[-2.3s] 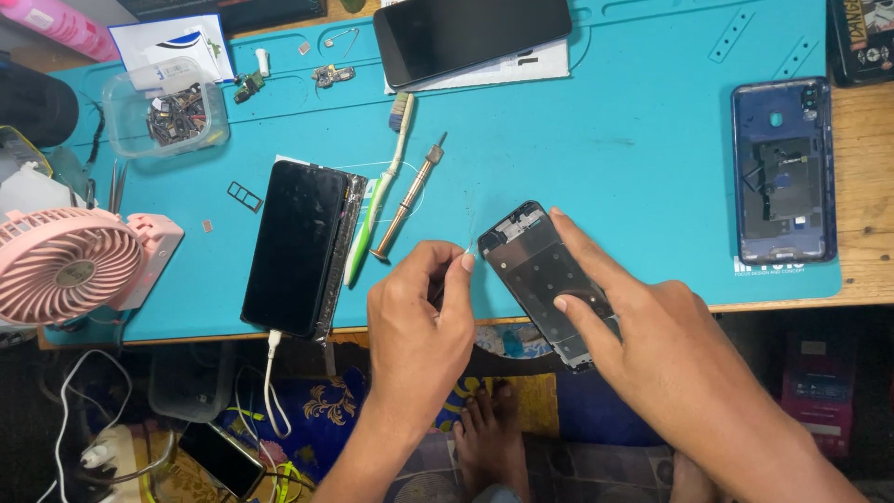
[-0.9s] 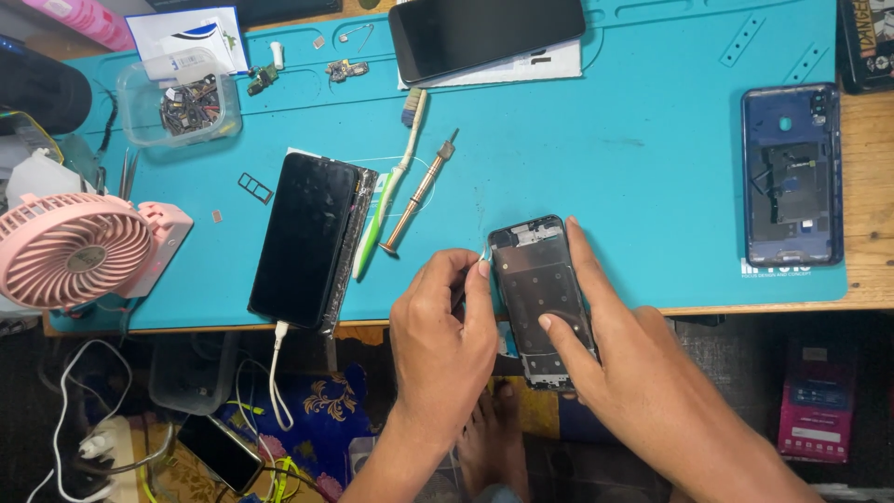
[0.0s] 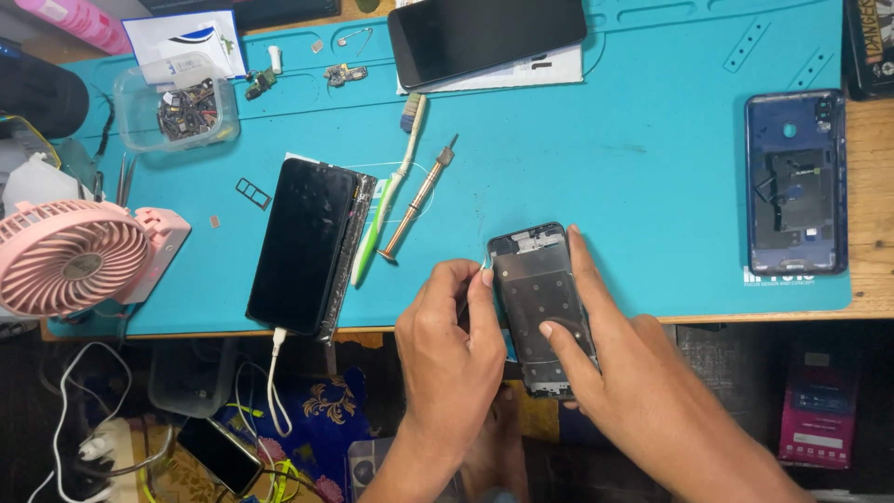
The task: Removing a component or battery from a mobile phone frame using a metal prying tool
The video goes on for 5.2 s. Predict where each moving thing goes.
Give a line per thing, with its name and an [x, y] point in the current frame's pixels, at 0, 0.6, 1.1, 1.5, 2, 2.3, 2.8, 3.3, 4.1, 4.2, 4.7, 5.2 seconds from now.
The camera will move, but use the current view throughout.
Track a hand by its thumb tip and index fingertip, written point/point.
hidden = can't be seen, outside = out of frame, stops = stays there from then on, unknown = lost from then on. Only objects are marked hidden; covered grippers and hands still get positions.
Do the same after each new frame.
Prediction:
bare phone frame with metal plate: [542, 309] [539, 309] [536, 311] [549, 280] [552, 265] [548, 267] stops
small metal prying blade: [486, 265] [485, 261] [486, 261] [471, 245] [492, 212] [500, 212] [497, 214] [499, 212] [501, 206] [502, 209] [498, 203] [499, 202]
left hand: [480, 275]/[483, 280] [481, 272]/[482, 276] [481, 272]/[482, 278] [470, 258]/[475, 262] [485, 222]/[485, 216] [493, 221]/[493, 215] [491, 223]/[491, 217] [492, 224]/[492, 218] [494, 218]/[496, 221] [494, 219]/[496, 222] [493, 212]/[492, 215] [493, 210]/[490, 209]
right hand: [546, 329]/[570, 226] [541, 331]/[575, 224] [541, 335]/[576, 227] [552, 298]/[559, 199] [545, 279]/[591, 150] [543, 280]/[587, 157] [541, 280]/[586, 162] [544, 283]/[584, 163] [541, 285]/[585, 168] stops

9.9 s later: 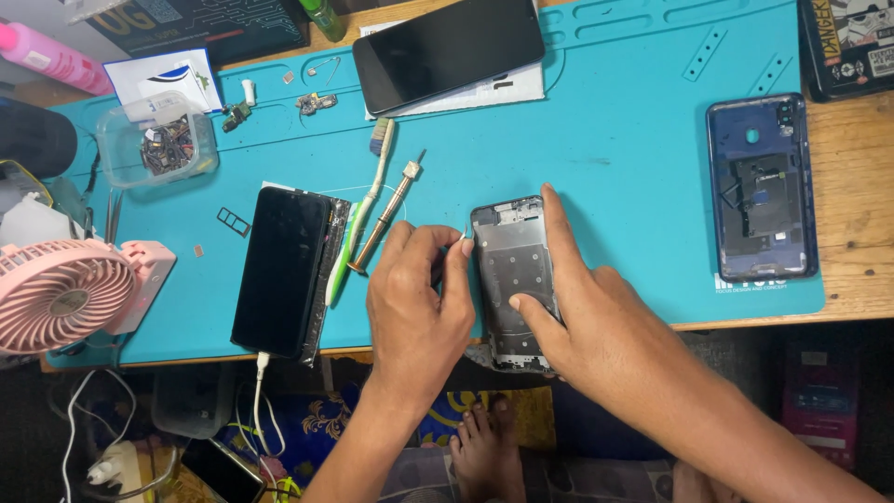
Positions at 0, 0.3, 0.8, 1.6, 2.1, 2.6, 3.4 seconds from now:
small metal prying blade: [465, 236] [466, 235] [463, 218] [460, 238] stops
left hand: [463, 246]/[461, 243] [463, 243]/[461, 243] [459, 226]/[457, 226] [459, 247]/[459, 247] [464, 237]/[461, 242] stops

